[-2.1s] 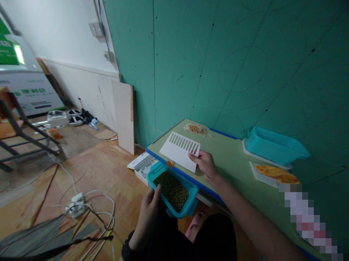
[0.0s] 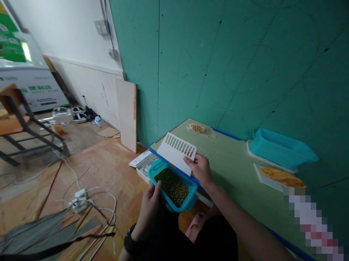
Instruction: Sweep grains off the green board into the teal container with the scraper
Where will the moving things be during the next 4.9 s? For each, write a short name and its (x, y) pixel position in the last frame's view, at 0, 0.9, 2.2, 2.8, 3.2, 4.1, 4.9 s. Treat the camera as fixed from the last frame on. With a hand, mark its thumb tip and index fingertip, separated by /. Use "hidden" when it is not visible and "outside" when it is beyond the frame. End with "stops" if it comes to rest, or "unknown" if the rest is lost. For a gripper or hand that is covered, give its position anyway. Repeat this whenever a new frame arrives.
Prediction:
white slotted plastic scraper: (177, 152) (176, 150) (177, 168) (205, 176) (217, 164) (207, 149) (186, 140)
teal container with beans: (172, 186) (171, 184) (172, 189) (173, 190) (173, 189) (175, 188) (180, 191)
left hand: (162, 182)/(162, 190) (160, 178)/(160, 184) (163, 187)/(164, 191) (163, 189)/(164, 192) (164, 188)/(166, 188) (167, 187)/(167, 187) (170, 188)/(172, 188)
right hand: (184, 157)/(184, 156) (183, 155)/(183, 155) (198, 181)/(188, 174) (229, 190)/(216, 183) (231, 178)/(227, 174) (215, 156)/(215, 159) (194, 143)/(195, 142)

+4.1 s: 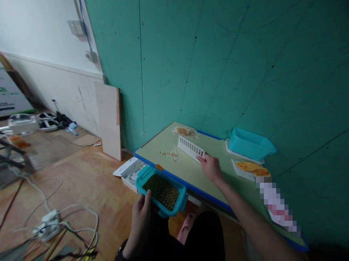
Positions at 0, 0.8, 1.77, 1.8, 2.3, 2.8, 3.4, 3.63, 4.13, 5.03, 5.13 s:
white slotted plastic scraper: (191, 149) (171, 142) (168, 146) (168, 146) (167, 148) (167, 149) (170, 151) (171, 153) (174, 158) (184, 143) (183, 144)
left hand: (152, 191)/(154, 192) (156, 191)/(159, 192) (148, 190)/(151, 189) (148, 190)/(151, 189) (148, 187)/(150, 189) (149, 187)/(151, 187) (149, 186)/(149, 194) stops
right hand: (198, 156)/(198, 158) (179, 145)/(180, 144) (176, 147)/(177, 146) (176, 147)/(177, 146) (176, 149)/(176, 147) (175, 150)/(176, 148) (178, 153)/(179, 151) (179, 155)/(181, 153) (182, 161)/(184, 159) (190, 146)/(192, 146) (190, 147)/(192, 147)

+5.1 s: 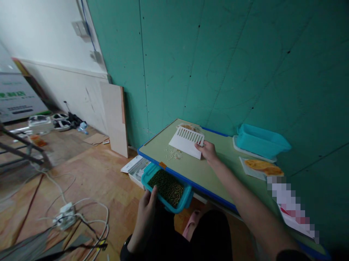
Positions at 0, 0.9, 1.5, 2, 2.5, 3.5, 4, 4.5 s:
white slotted plastic scraper: (187, 141) (182, 144) (181, 144) (178, 146) (176, 148) (175, 153) (178, 157) (197, 141)
right hand: (194, 144)/(196, 144) (190, 146)/(192, 146) (189, 147)/(191, 147) (187, 148)/(189, 148) (185, 150)/(187, 149) (185, 155)/(185, 153) (187, 162)/(188, 160) (204, 147)/(206, 146)

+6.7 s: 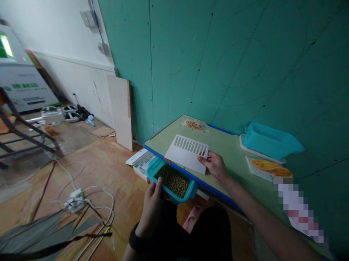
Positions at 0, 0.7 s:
right hand: (197, 157)/(198, 155) (190, 164)/(189, 161)

